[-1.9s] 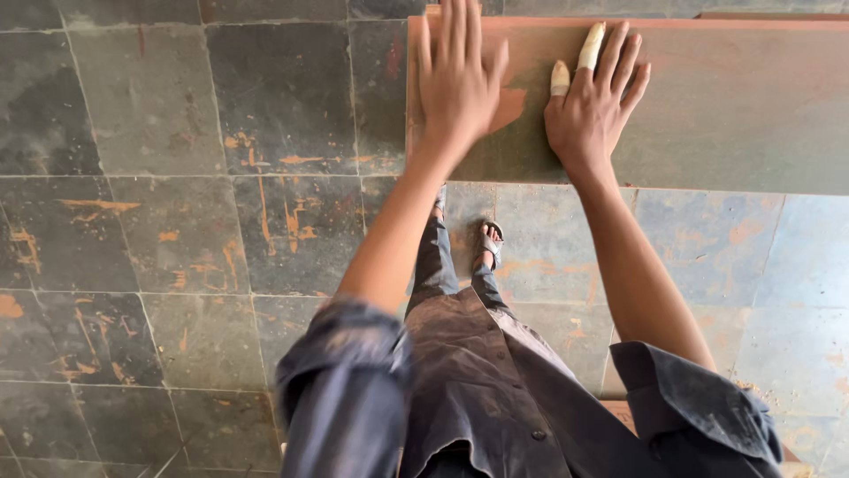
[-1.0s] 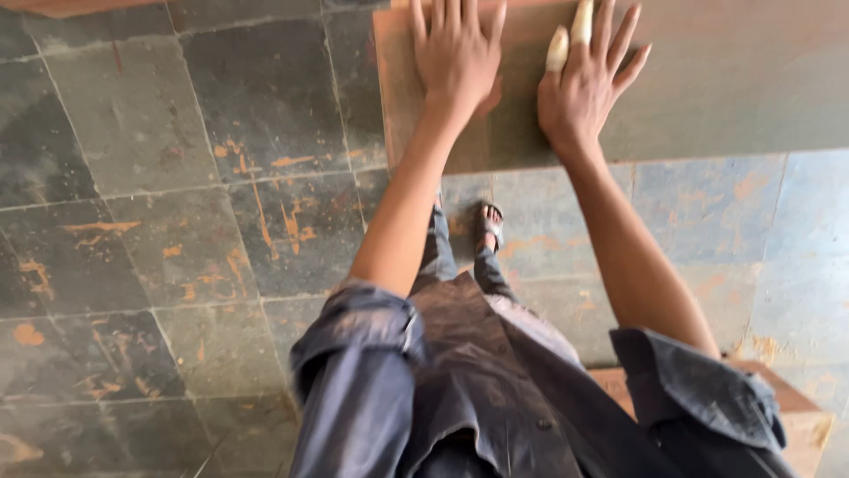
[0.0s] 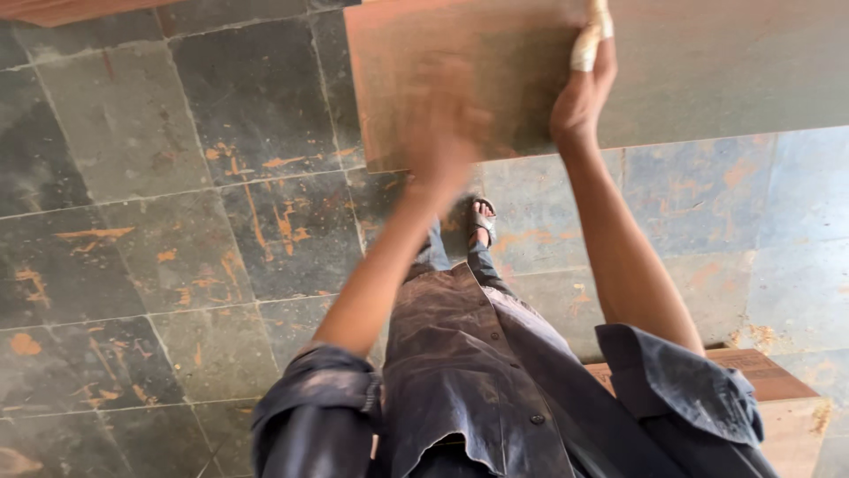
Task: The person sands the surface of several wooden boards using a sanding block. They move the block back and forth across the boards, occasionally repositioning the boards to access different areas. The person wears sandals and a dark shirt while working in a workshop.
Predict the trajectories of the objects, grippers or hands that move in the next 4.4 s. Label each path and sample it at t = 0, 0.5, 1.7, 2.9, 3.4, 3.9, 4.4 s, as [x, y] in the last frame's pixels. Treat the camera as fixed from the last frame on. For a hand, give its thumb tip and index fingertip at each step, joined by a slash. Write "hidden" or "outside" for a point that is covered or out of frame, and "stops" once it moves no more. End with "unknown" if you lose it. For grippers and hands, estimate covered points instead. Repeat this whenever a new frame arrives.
left hand: [494, 108]/[471, 61] [442, 17]/outside [666, 3]/outside [422, 161]/[382, 122] [409, 133]/[367, 87] [452, 175]/[413, 131] [443, 170]/[415, 147]
right hand: [590, 34]/outside [567, 27]/outside [700, 38]/[745, 18] [662, 15]/outside [660, 5]/outside [640, 15]/outside [630, 35]/[674, 9]

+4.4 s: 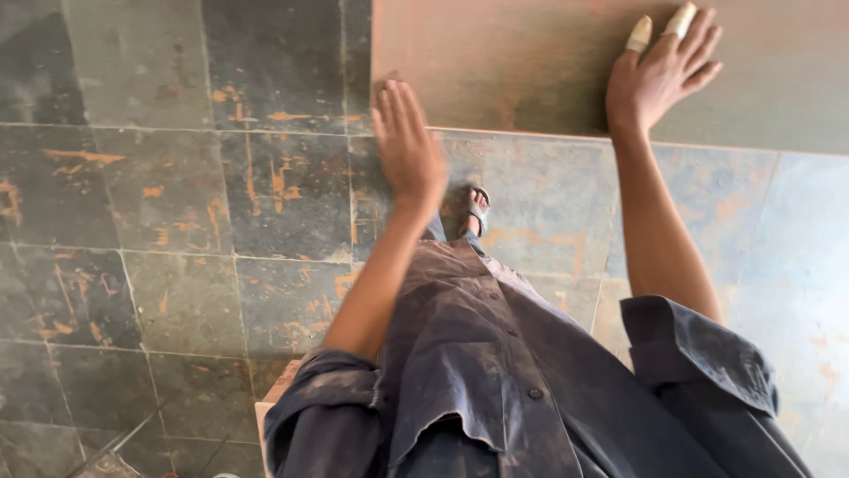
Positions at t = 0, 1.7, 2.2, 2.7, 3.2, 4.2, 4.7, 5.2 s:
small dark sandpaper piece: [391, 84] hidden hidden hidden hidden hidden hidden [521, 40]
left hand: [443, 123]/[419, 80] [439, 163]/[429, 109] [420, 138]/[417, 98] [415, 88]/[400, 48] [410, 102]/[402, 65] [421, 107]/[411, 75] [427, 117]/[417, 91] [423, 101]/[406, 67]
right hand: [648, 22]/[693, 6] [527, 183]/[542, 150] [487, 171]/[503, 127] [459, 121]/[494, 75] [507, 88]/[544, 38] [572, 44]/[559, 19] [378, 48]/[364, 32] [526, 92]/[511, 48]

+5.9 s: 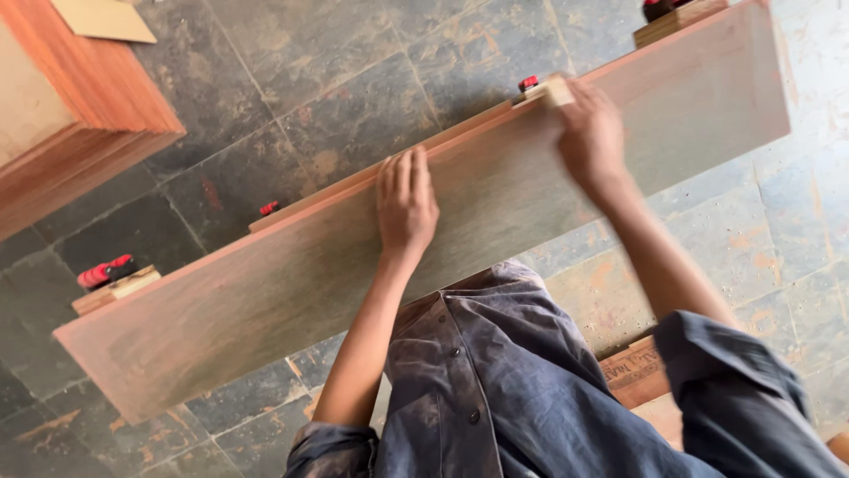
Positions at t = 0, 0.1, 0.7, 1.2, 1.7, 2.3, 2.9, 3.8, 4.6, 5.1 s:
small dark sandpaper piece: hidden hidden hidden [580, 82] [539, 95] hidden hidden hidden hidden [611, 155]
left hand: [423, 176]/[417, 148] [413, 174]/[405, 148] [401, 175]/[385, 149] [412, 176]/[398, 150] [287, 272]/[262, 257] [261, 285]/[232, 273] [253, 312]/[219, 304] [297, 383]/[277, 383] [314, 316]/[276, 291] [436, 283]/[424, 238]
right hand: [558, 121]/[541, 99] [497, 146]/[486, 130] [741, 22]/[709, 13] [613, 88]/[585, 73] [579, 102]/[542, 80] [276, 255]/[260, 227] [371, 234]/[359, 195] [263, 340]/[255, 319] [333, 333]/[305, 306] [589, 210]/[602, 163]

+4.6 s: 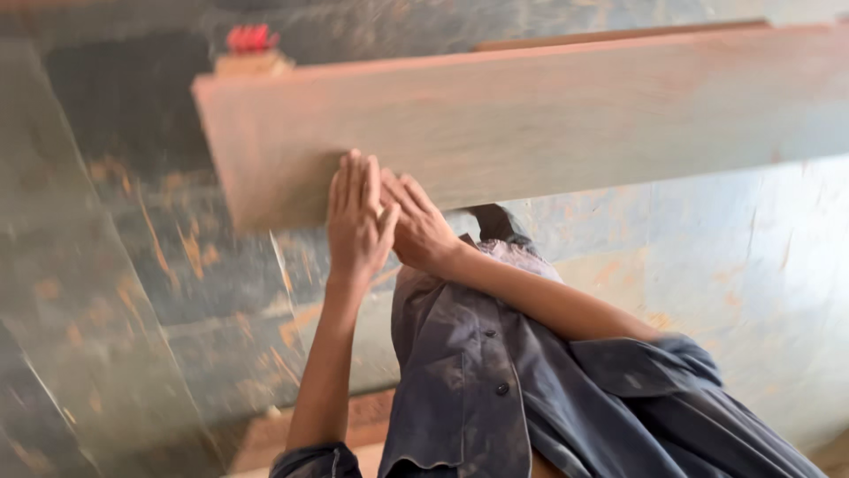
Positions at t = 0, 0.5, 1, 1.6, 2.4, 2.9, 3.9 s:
small dark sandpaper piece: hidden [711, 145] [721, 92] hidden hidden [688, 43] [305, 357]
left hand: [402, 201]/[371, 160] [525, 210]/[532, 160] [542, 129]/[530, 79] [518, 131]/[494, 81] [516, 136]/[504, 99] [508, 160]/[475, 122] [303, 382]/[310, 366]
right hand: [402, 230]/[385, 191] [665, 192]/[701, 149] [686, 140]/[716, 96] [794, 73]/[831, 76] [529, 197]/[532, 150] [647, 133]/[660, 82] [305, 314]/[289, 329]

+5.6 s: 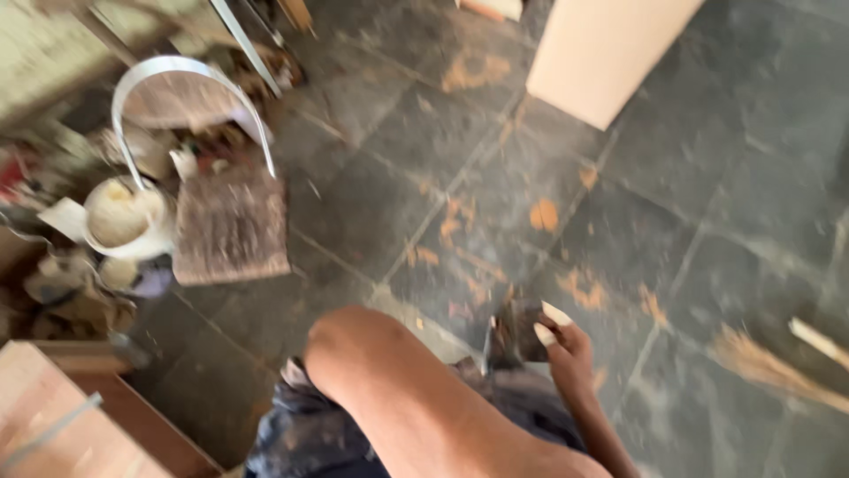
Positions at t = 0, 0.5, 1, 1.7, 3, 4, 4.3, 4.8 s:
small dark sandpaper piece: [525, 332] [553, 215] [521, 102] outside outside outside hidden hidden
right hand: [541, 333]/[541, 310] [566, 217]/[564, 200] [531, 99]/[532, 89] outside outside outside outside outside

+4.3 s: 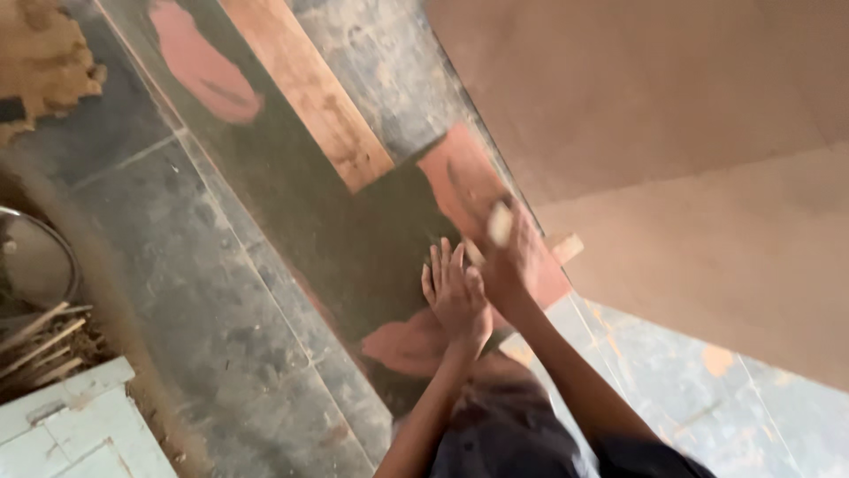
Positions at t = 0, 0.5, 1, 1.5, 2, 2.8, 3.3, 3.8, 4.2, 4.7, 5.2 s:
left hand: [470, 262]/[456, 239] [437, 213]/[432, 178] [445, 213]/[449, 179] [428, 206]/[435, 174] [422, 203]/[429, 172] [367, 211]/[389, 191] [359, 212]/[385, 187] [367, 211]/[392, 185] [376, 206]/[398, 183] [373, 202]/[395, 180] [378, 206]/[400, 185]
right hand: [461, 255]/[473, 220] [492, 255]/[530, 232] [487, 259]/[522, 247] [501, 261]/[540, 257] [508, 260]/[549, 260] [395, 229]/[430, 204] [383, 240]/[410, 209] [380, 260]/[406, 225] [423, 219]/[455, 200] [438, 257]/[465, 250] [504, 277]/[534, 274]

